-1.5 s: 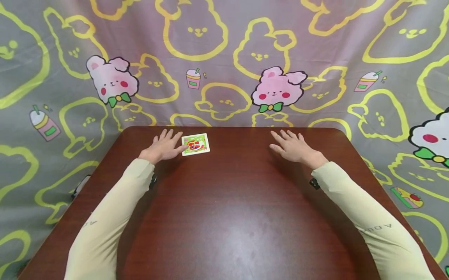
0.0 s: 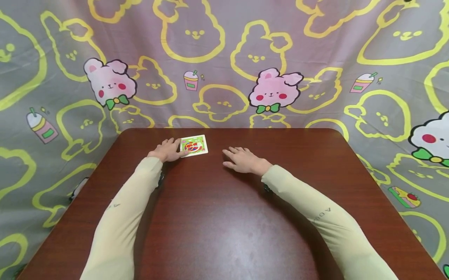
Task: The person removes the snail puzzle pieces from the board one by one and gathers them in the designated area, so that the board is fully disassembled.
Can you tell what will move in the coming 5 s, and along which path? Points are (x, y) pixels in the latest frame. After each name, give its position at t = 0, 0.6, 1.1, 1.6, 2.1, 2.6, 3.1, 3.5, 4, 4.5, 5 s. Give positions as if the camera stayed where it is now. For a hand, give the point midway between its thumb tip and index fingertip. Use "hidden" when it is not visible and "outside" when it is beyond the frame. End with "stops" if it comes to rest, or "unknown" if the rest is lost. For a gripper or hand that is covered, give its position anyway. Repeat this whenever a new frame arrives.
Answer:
white snail puzzle board: (194, 145) (194, 147) (197, 149) (203, 154) (210, 159) (215, 160) (223, 163) (232, 166) (241, 170) (250, 173) (251, 174)
left hand: (183, 146) (184, 148) (188, 151) (194, 156) (202, 160) (205, 161) (213, 164) (221, 167) (230, 171) (239, 173) (239, 174)

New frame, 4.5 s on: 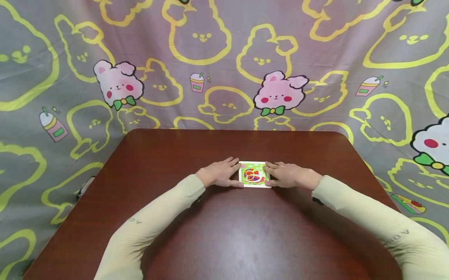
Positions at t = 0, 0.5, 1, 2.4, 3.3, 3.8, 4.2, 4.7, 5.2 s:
right hand: (265, 176) (263, 170) (255, 164) (245, 164) stops

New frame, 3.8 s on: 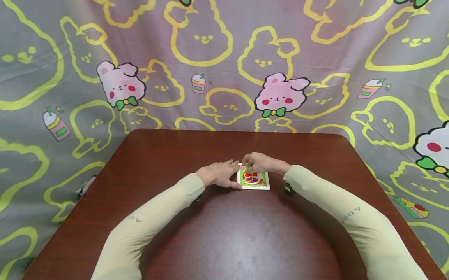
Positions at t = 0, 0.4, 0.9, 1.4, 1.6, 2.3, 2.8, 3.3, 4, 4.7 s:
green and pink corner puzzle piece: (243, 168) (243, 168) (244, 168) (244, 168) (244, 168) (244, 167) (246, 167) (247, 164) (260, 160) (278, 160)
right hand: (245, 170) (245, 169) (244, 170) (245, 168) (246, 168) (244, 167) (246, 168) (247, 165) (258, 162) (277, 162)

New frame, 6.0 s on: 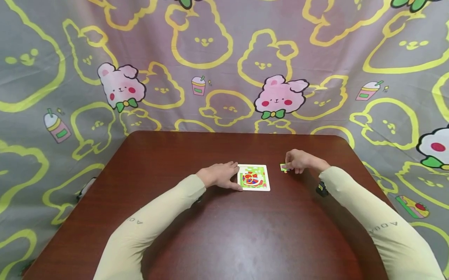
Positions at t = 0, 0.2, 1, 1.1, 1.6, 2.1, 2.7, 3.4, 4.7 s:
right hand: (285, 166) (285, 166) (270, 164) (267, 164) (258, 168) (254, 169) stops

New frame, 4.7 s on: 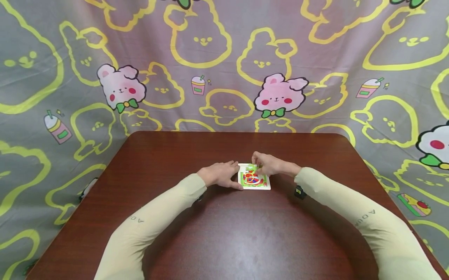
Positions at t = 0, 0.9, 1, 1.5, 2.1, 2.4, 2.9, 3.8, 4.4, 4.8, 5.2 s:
green edge puzzle piece: (252, 168) (252, 168) (253, 168) (258, 166) (267, 163) (273, 163) (286, 163) (296, 167) stops
right hand: (254, 169) (254, 171) (255, 171) (260, 167) (268, 164) (273, 164) (289, 164) (299, 167) (301, 167) (302, 167) (291, 162)

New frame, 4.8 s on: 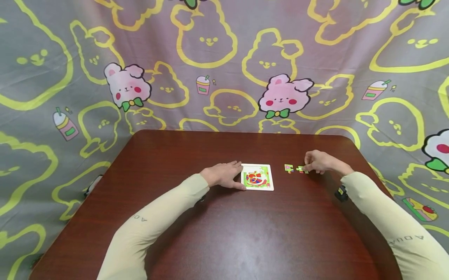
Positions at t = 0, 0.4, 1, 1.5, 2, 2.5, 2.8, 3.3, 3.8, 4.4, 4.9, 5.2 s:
green corner puzzle piece: (265, 170) (265, 170) (265, 170) (265, 170) (265, 170) (264, 169) (264, 169) (264, 168) (264, 167) (266, 166) (279, 161) (287, 160)
right hand: (305, 168) (295, 163) (282, 162) (270, 168) (266, 170) (265, 171) (265, 171) (265, 169) (264, 167) (267, 164) (280, 161) (288, 159)

